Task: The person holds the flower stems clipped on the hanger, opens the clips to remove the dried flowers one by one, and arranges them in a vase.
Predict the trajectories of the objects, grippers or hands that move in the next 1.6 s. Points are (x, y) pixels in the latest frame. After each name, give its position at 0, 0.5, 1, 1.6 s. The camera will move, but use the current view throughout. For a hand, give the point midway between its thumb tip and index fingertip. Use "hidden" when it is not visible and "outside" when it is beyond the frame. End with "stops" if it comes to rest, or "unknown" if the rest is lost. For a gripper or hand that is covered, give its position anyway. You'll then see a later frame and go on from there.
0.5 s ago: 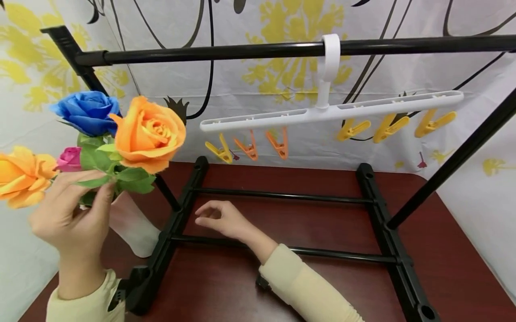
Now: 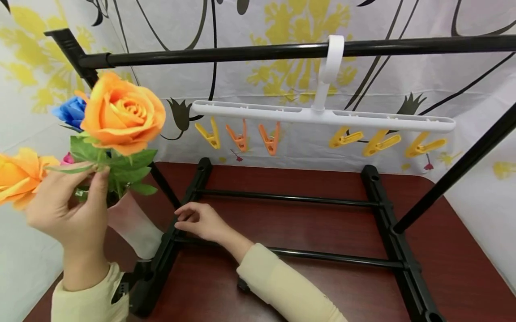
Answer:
orange rose with leafy stem: (119, 134) (111, 141) (74, 142) (56, 143)
left hand: (105, 166) (108, 170) (97, 179) (91, 183)
right hand: (181, 220) (152, 215) (146, 222) (142, 223)

